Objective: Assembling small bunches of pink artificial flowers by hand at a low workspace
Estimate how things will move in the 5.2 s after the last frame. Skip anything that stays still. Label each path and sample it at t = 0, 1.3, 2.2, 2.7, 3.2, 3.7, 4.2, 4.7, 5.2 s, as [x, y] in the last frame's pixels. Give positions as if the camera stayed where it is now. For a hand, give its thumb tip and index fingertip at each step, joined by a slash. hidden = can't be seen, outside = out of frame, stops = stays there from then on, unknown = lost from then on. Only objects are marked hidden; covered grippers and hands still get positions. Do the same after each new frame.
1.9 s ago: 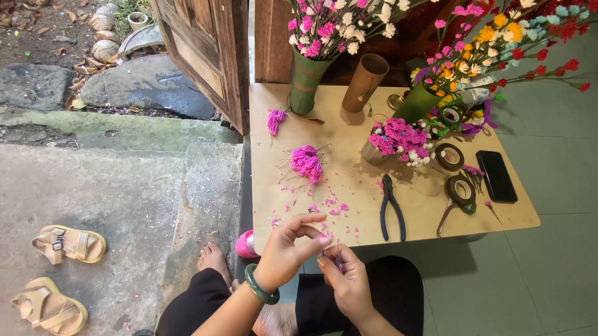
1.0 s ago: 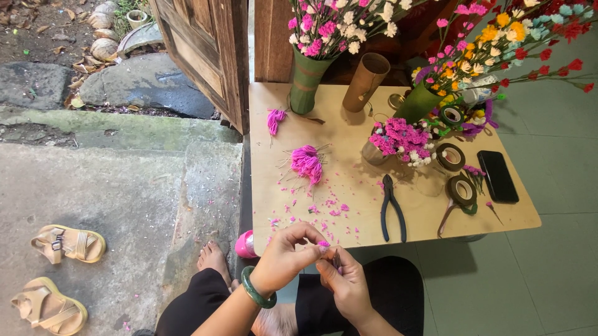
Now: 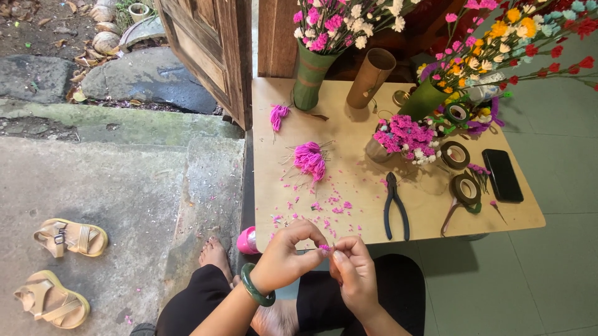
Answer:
pink artificial flower on a stem: [325, 249] [325, 240] [325, 246] [324, 250] [324, 247] [328, 229] [326, 235] stops
small purple thread snips: hidden [337, 267] hidden hidden hidden [346, 253] [345, 258] stops
left hand: [320, 255]/[322, 249] [320, 244]/[323, 245] [322, 251]/[325, 250] [319, 255]/[322, 255] [321, 253]/[323, 253] [300, 209]/[306, 234] [322, 240]/[325, 236] [325, 243]/[326, 239] [321, 241]/[323, 239]
right hand: [337, 255]/[335, 250] [318, 260]/[319, 263] [334, 258]/[331, 250] [332, 261]/[331, 254] [348, 249]/[346, 244] [325, 252]/[327, 257] [322, 257]/[328, 262] [324, 257]/[326, 257] [319, 259]/[323, 263]

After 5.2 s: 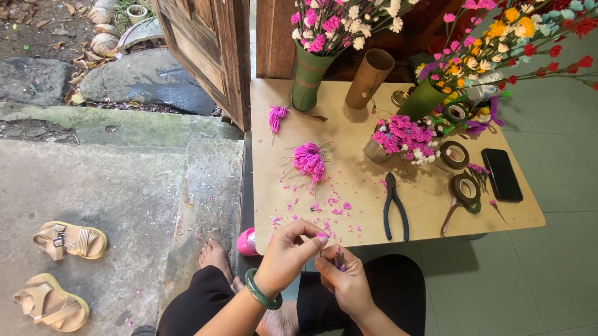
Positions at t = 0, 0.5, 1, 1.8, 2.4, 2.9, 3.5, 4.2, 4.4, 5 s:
pink artificial flower on a stem: [322, 239] [416, 221] [478, 178] hidden hidden hidden hidden hidden hidden hidden
pink artificial flower on a stem: hidden hidden hidden hidden hidden [413, 152] [333, 213] [288, 192] [303, 193] [394, 238]
small purple thread snips: [340, 260] [430, 245] [494, 188] hidden hidden hidden [360, 214] [333, 249] [363, 239] [414, 246]
left hand: [320, 243]/[322, 241] [277, 214]/[273, 194] [308, 214]/[299, 192] [309, 215]/[278, 177] [300, 217]/[287, 192] [304, 218]/[302, 202] [329, 229]/[329, 226] [294, 206]/[298, 204] [308, 208]/[316, 205] [377, 257]/[382, 254]
right hand: [318, 261]/[322, 265] [411, 240]/[411, 244] [483, 192]/[485, 199] [451, 162]/[459, 154] [388, 160]/[393, 153] [415, 156]/[425, 156] [336, 218]/[343, 180] [323, 243]/[321, 267] [341, 239]/[349, 212] [393, 245]/[393, 243]

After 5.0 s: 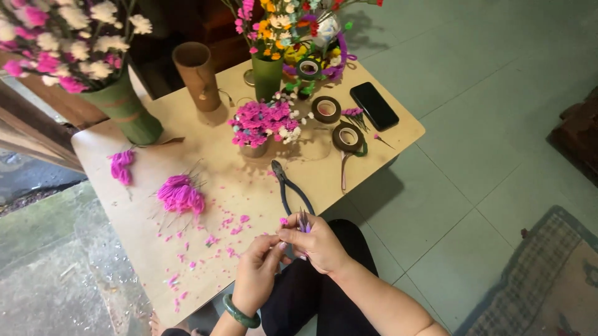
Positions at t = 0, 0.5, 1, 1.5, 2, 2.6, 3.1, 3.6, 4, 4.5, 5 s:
pink artificial flower on a stem: [284, 225] [380, 140] [376, 138] [376, 138] [376, 138] [376, 138] [376, 138] [376, 138] hidden hidden hidden
pink artificial flower on a stem: hidden hidden hidden hidden [257, 142] [221, 244] [215, 235] [242, 233] [383, 140] [384, 141] hidden
small purple thread snips: [304, 222] [407, 141] [346, 143] [268, 146] hidden hidden [255, 253] [275, 244] [409, 155] [396, 149] [264, 155]
left hand: [282, 249]/[286, 243] [299, 298]/[297, 300] [289, 316]/[283, 308] [276, 302]/[269, 283] [257, 303]/[249, 288] [220, 261]/[225, 256] [220, 245]/[221, 242] [242, 241]/[244, 231] [230, 228]/[209, 208] [240, 221]/[219, 201] [216, 212]/[189, 197]
right hand: [284, 233]/[285, 231] [397, 147]/[402, 126] [399, 145]/[402, 114] [261, 155]/[257, 136] [262, 140]/[264, 135] [226, 224]/[216, 221] [232, 255]/[235, 263] [254, 249]/[255, 249] [397, 153]/[398, 151] [392, 152]/[394, 136] [246, 160]/[247, 144]

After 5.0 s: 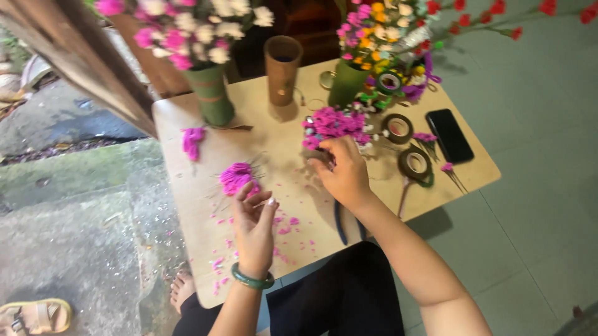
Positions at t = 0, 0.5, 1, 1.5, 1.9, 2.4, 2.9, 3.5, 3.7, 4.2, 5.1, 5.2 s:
pink artificial flower on a stem: hidden [345, 146] [310, 182] [470, 173] [448, 175] [453, 175] hidden hidden hidden hidden hidden hidden
pink artificial flower on a stem: hidden hidden hidden hidden hidden hidden hidden [341, 130] [331, 171] [307, 212] [437, 148] [436, 148]
small purple thread snips: [331, 161] [379, 146] [329, 196] [487, 190] [473, 185] [482, 169] [347, 153] [369, 130] [362, 165] [356, 214] [452, 152] [448, 149]
left hand: [273, 203]/[250, 183] [287, 204]/[281, 191] [310, 213]/[313, 215] [309, 243]/[310, 239] [310, 241]/[310, 237] [319, 256]/[319, 237] [314, 238]/[301, 210] [309, 232]/[302, 218] [306, 231]/[288, 206] [304, 237]/[308, 235] [337, 258]/[341, 250] [339, 258]/[342, 247]
right hand: [311, 161]/[319, 147] [348, 143]/[357, 123] [301, 202]/[306, 197] [465, 188]/[468, 185] [461, 185]/[460, 184] [458, 171]/[471, 154] [335, 160]/[335, 149] [346, 135]/[348, 131] [334, 177]/[334, 156] [331, 214]/[326, 206] [441, 157]/[444, 164] [439, 156]/[441, 163]

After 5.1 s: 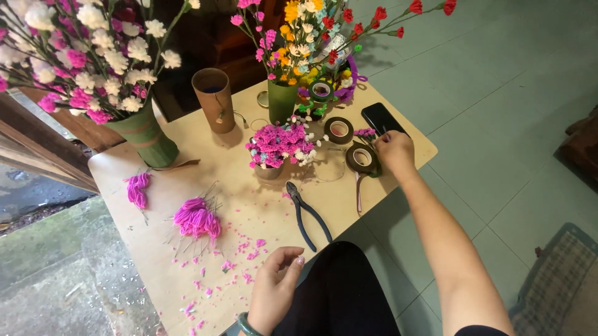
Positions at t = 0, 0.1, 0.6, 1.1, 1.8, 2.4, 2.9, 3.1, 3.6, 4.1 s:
pink artificial flower on a stem: hidden hidden hidden hidden hidden hidden hidden hidden [254, 161] [262, 218]
small purple thread snips: [385, 135] [382, 133] [335, 146] [270, 163] [254, 157] hidden hidden hidden hidden [268, 195]
left hand: [300, 263]/[302, 254] [302, 262]/[302, 251] [303, 260]/[301, 246] [299, 260]/[296, 247] [305, 264]/[303, 254] [305, 265]/[303, 256] [303, 267]/[301, 258] [304, 268]/[301, 260] [266, 247]/[258, 235] [249, 239]/[264, 236]
right hand: [377, 142]/[381, 148] [376, 141]/[379, 147] [350, 129]/[356, 115] [268, 170]/[260, 157] [261, 161]/[249, 156] [256, 159]/[252, 160] [268, 161]/[250, 153] [265, 163]/[252, 154] [255, 163]/[255, 160] [262, 221]/[259, 220]

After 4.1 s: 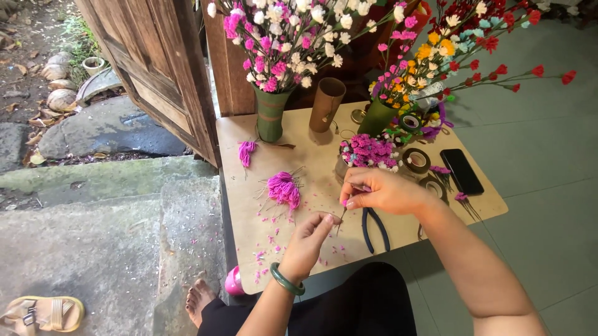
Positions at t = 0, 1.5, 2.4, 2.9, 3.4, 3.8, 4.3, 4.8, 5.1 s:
pink artificial flower on a stem: [347, 206] [412, 233] [463, 207] [456, 204] [456, 198] hidden hidden hidden hidden
small purple thread snips: [362, 189] [427, 247] [491, 214] [479, 214] [468, 209] [428, 172] [413, 209] [426, 176] hidden
left hand: [329, 220]/[339, 223] [372, 267]/[376, 256] [364, 281]/[365, 276] [370, 282]/[369, 279] [365, 264]/[364, 254] [352, 244]/[349, 230] [287, 197]/[289, 208] [269, 199]/[246, 185] [248, 194]/[223, 183]
right hand: [349, 207]/[347, 206] [412, 244]/[410, 235] [480, 213]/[479, 212] [463, 218]/[466, 220] [459, 212]/[458, 195] [415, 174]/[420, 161] [406, 213]/[419, 203] [413, 174]/[412, 161] [391, 181]/[395, 170]

